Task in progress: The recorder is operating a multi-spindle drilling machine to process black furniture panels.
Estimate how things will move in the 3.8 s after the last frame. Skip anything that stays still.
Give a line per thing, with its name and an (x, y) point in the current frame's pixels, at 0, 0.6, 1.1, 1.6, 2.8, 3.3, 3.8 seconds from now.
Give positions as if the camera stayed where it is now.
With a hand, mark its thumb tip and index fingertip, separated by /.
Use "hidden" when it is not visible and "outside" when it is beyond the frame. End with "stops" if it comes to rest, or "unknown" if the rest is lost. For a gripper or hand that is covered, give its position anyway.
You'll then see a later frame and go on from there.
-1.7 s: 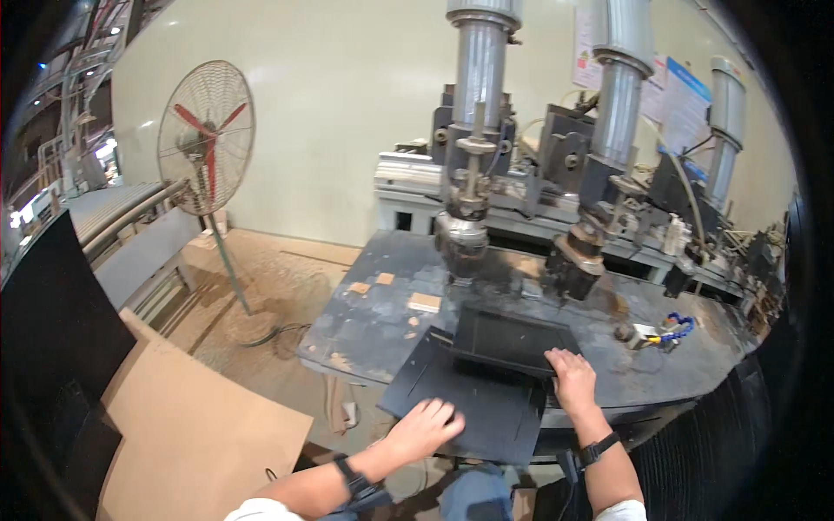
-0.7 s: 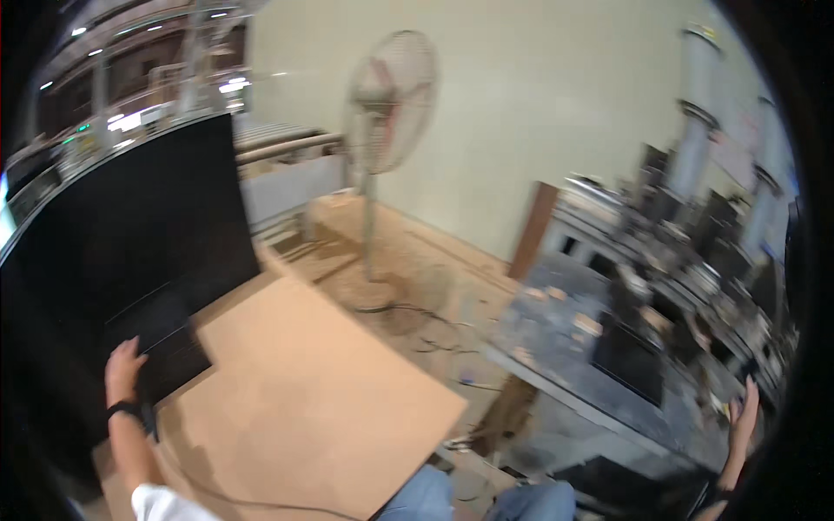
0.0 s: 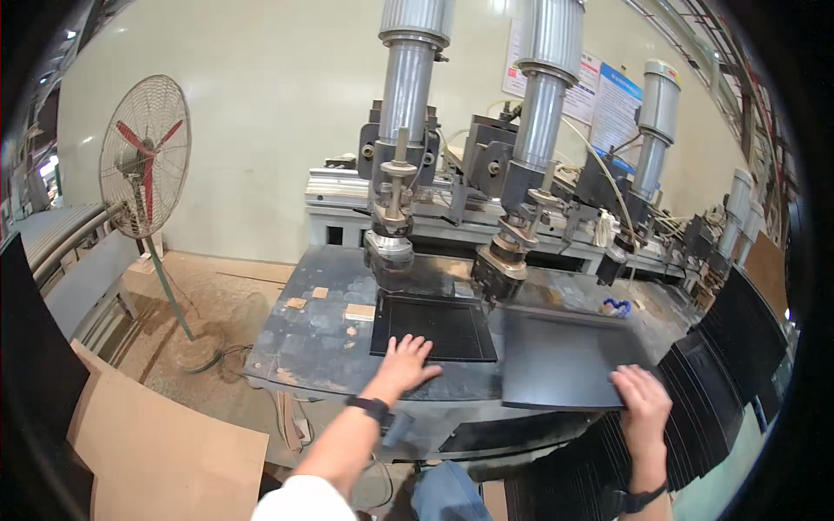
black furniture panel: (433, 328) (234, 488) hidden hidden hidden hidden hidden
black furniture panel: (573, 358) (438, 322) (450, 321) (445, 325) (102, 470) hidden hidden
black furniture panel: (704, 384) hidden hidden (717, 378) (436, 325) stops
left hand: (439, 370)/(428, 340) (202, 518)/(210, 509) unknown
right hand: (629, 393)/(620, 375) (465, 361)/(463, 340) (496, 345)/(485, 323) (711, 427)/(730, 398) (485, 356)/(476, 335) (590, 343)/(594, 311) (701, 435)/(706, 411)

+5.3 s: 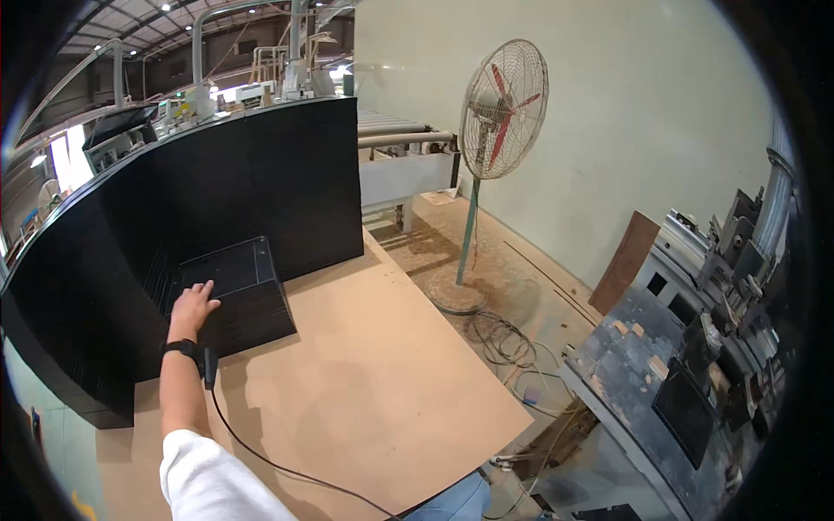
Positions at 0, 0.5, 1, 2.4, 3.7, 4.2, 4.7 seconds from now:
black furniture panel: (684, 413) (684, 413) (648, 464) hidden (225, 266) hidden hidden
black furniture panel: hidden hidden (681, 448) (672, 414) (310, 321) (237, 257) hidden
left hand: (217, 306)/(207, 283) (528, 371)/(548, 353) (623, 474)/(635, 465) unknown

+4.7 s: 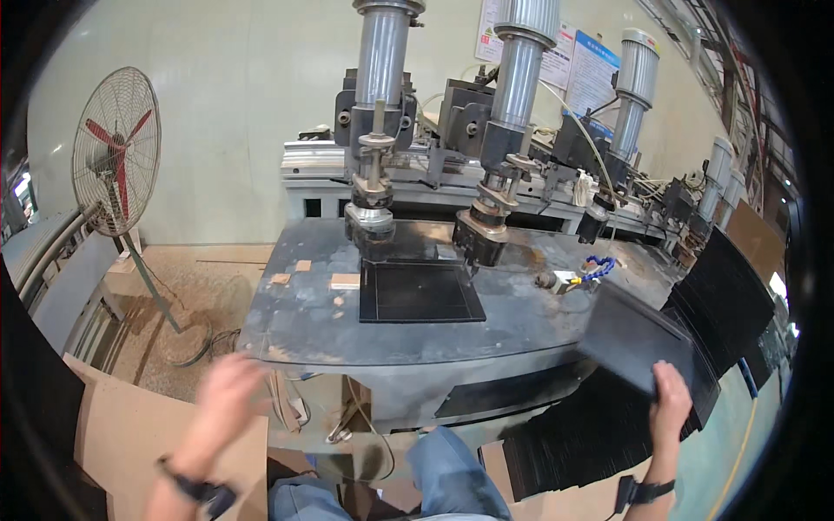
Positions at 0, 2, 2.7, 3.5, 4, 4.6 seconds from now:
black furniture panel: (635, 339) (415, 293) (378, 421) hidden hidden hidden
black furniture panel: hidden (662, 354) (433, 303) (419, 295) (419, 295) (383, 312)
black furniture panel: hidden hidden hidden hidden (667, 353) (473, 322)
left hand: (261, 402)/(258, 373) (185, 400)/(177, 368) (340, 459)/(362, 442) unknown
right hand: (665, 390)/(661, 369) (673, 392)/(675, 373) (454, 333)/(452, 314) (530, 313)/(520, 283) (673, 402)/(681, 378) (525, 339)/(511, 323)

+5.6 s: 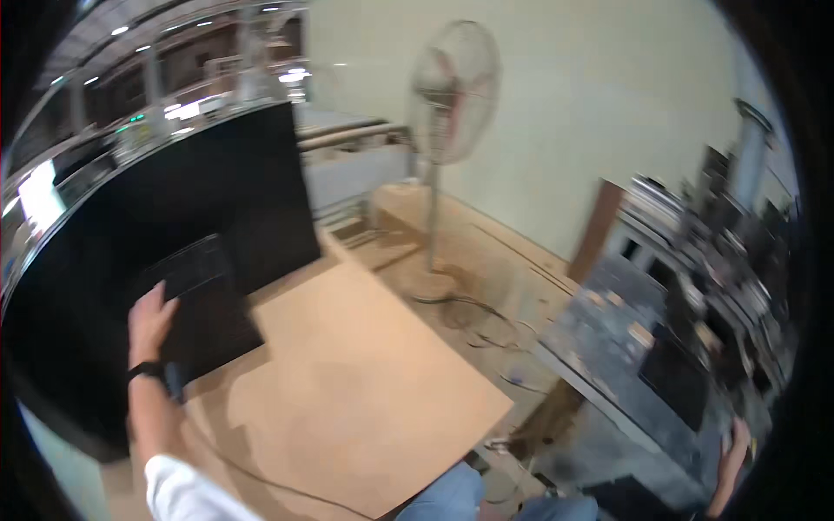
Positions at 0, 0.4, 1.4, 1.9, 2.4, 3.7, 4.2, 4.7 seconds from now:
black furniture panel: (675, 378) (675, 378) (572, 451) (153, 280) (203, 273) (203, 273) hidden hidden
black furniture panel: hidden hidden (662, 373) (665, 360) (663, 374) (444, 421) (162, 261) (162, 261)
left hand: (171, 304)/(163, 285) (320, 302)/(325, 278) (460, 469)/(485, 464) (161, 304)/(161, 283) (164, 290)/(154, 270) (363, 454)/(375, 443) (167, 309)/(153, 285) unknown

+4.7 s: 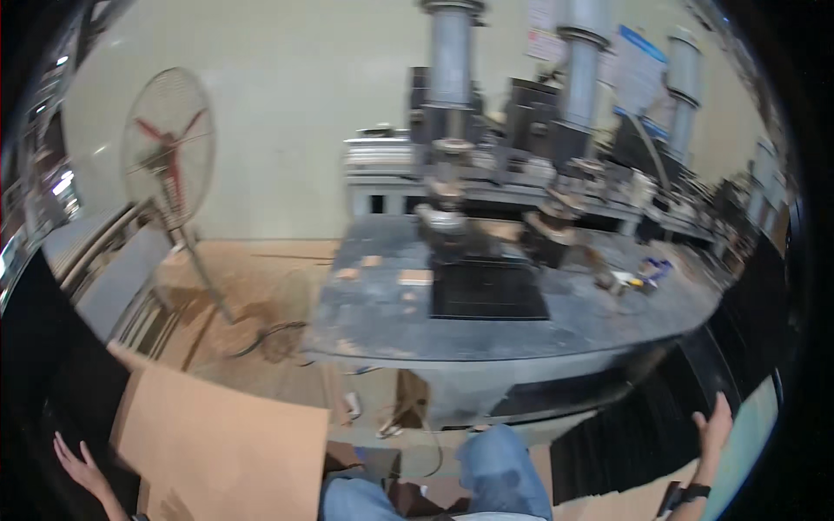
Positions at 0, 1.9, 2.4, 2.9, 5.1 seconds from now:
black furniture panel: (710, 371) (480, 289) (492, 291) stops
right hand: (702, 421)/(721, 395) (528, 313)/(529, 300) unknown

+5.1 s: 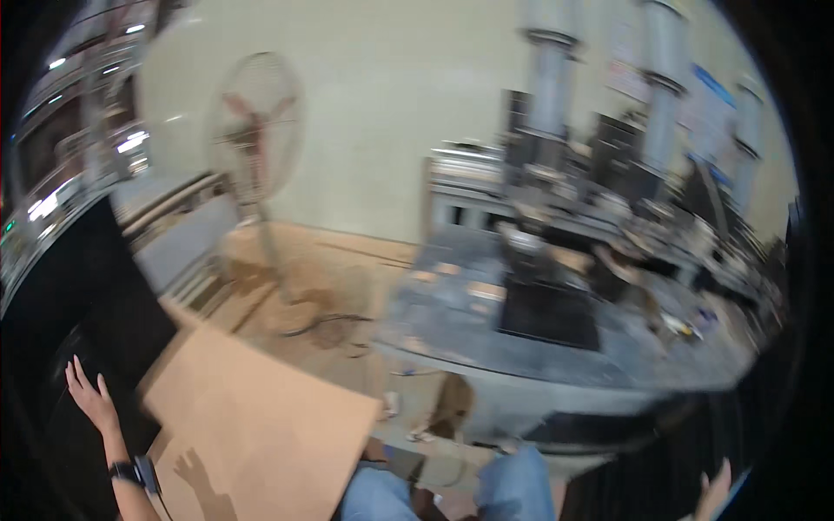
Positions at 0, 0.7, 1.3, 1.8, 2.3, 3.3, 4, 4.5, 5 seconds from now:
black furniture panel: (549, 314) (521, 318) (264, 458) (63, 371) (62, 372) (58, 375) hidden hidden hidden
black furniture panel: hidden (607, 342) (544, 312) (553, 316) (553, 316) (353, 438) (57, 359) hidden hidden
black furniture panel: hidden (728, 439) hidden hidden (722, 438) (553, 312) (555, 318) (555, 318) (516, 347)
black furniture panel: hidden hidden hidden hidden hidden hidden hidden (707, 437) (587, 352)
left hand: (94, 378)/(73, 357) (539, 378)/(538, 346) (234, 499)/(235, 487) (67, 405)/(53, 383) unknown

